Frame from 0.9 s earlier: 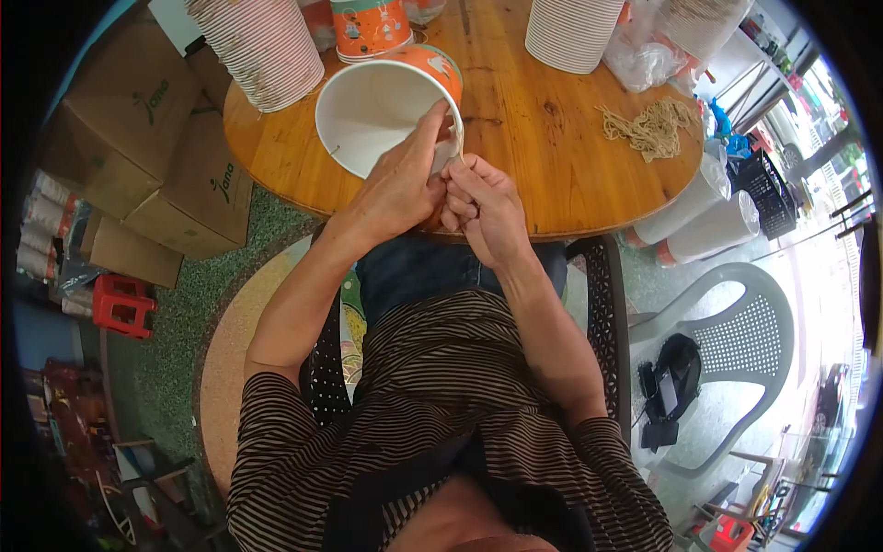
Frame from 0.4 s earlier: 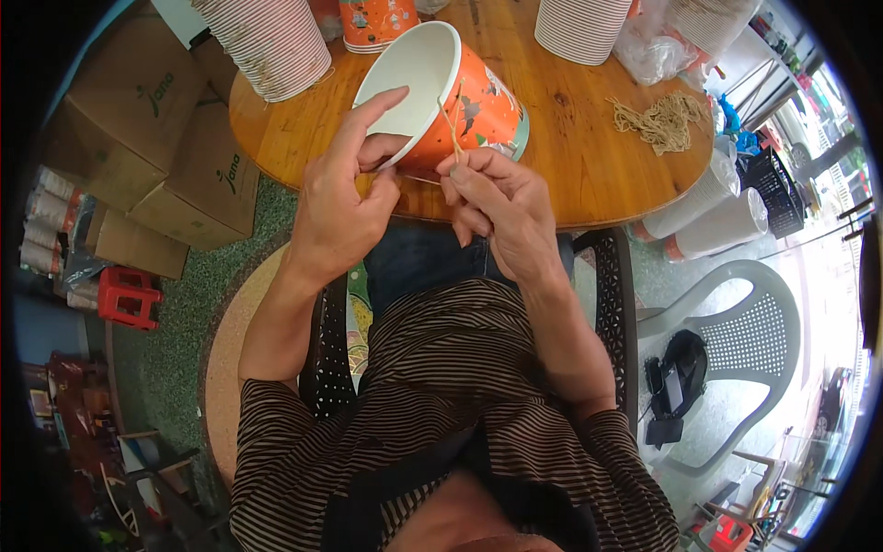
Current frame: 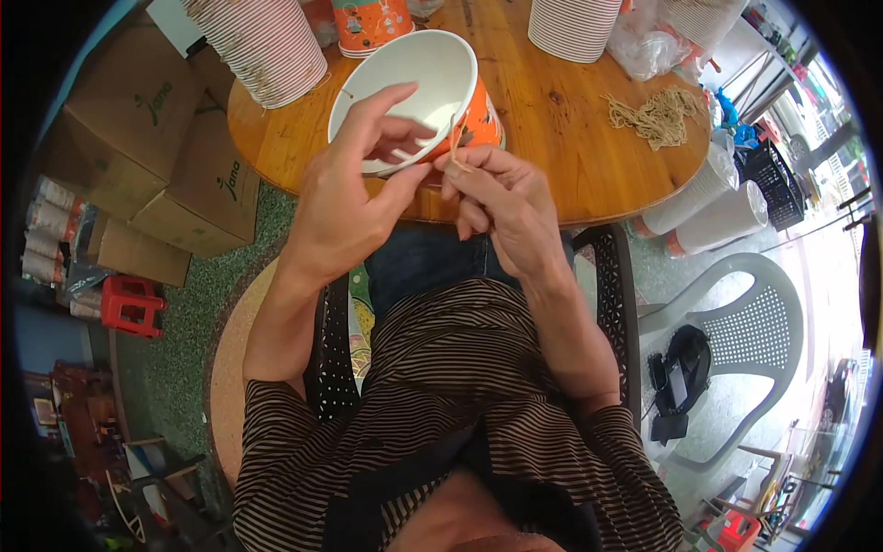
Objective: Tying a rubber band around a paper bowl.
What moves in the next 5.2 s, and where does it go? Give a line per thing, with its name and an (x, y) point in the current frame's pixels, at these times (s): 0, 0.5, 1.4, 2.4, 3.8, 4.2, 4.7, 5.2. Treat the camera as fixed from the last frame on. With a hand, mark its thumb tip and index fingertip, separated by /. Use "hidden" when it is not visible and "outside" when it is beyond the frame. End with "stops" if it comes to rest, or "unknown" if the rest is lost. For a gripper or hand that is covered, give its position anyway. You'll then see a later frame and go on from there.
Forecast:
orange paper bowl: (417, 102) (441, 106) (482, 112) (491, 116) (435, 45) (443, 29) (459, 20) outside
tan rubber band: (454, 149) (462, 154) (485, 158) (502, 160) (452, 125) (467, 96) (463, 91) (463, 52)
left hand: (411, 162)/(416, 89) (419, 157)/(434, 102) (439, 187)/(444, 118) (458, 197)/(483, 150) (424, 117)/(429, 103) (435, 91)/(437, 79) (441, 83)/(441, 66) (431, 54)/(429, 44)
right hand: (457, 163)/(442, 167) (477, 161)/(461, 164) (497, 162)/(484, 166) (509, 163)/(509, 178) (483, 112)/(489, 123) (501, 83)/(491, 86) (513, 63)/(514, 49) (518, 26)/(497, 29)

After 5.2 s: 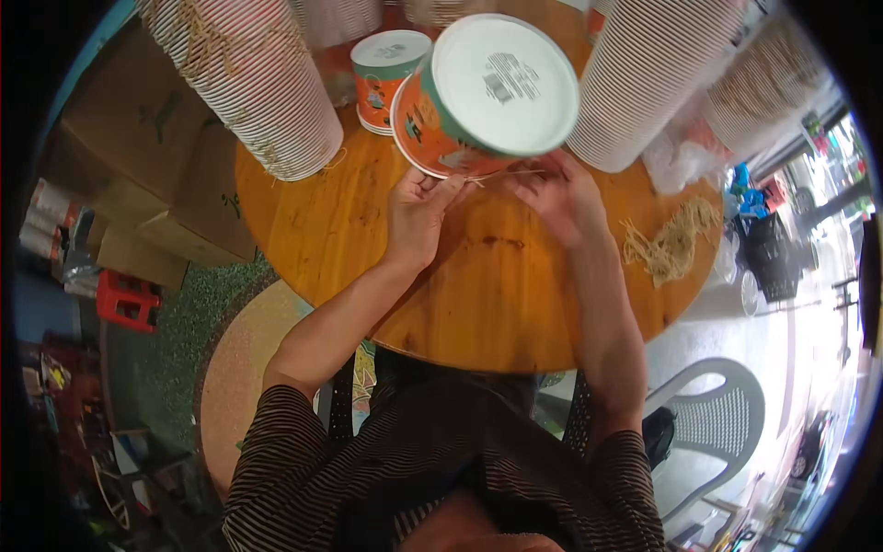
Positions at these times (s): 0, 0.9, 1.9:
orange paper bowl: (480, 97) (394, 42) (409, 67)
tan rubber band: (491, 175) (440, 120) (421, 123)
left hand: (457, 175)/(457, 159) (360, 83)/(376, 85) (377, 115)/(368, 93)
right hand: (555, 148)/(532, 147) (449, 58)/(450, 60) (444, 105)/(449, 105)

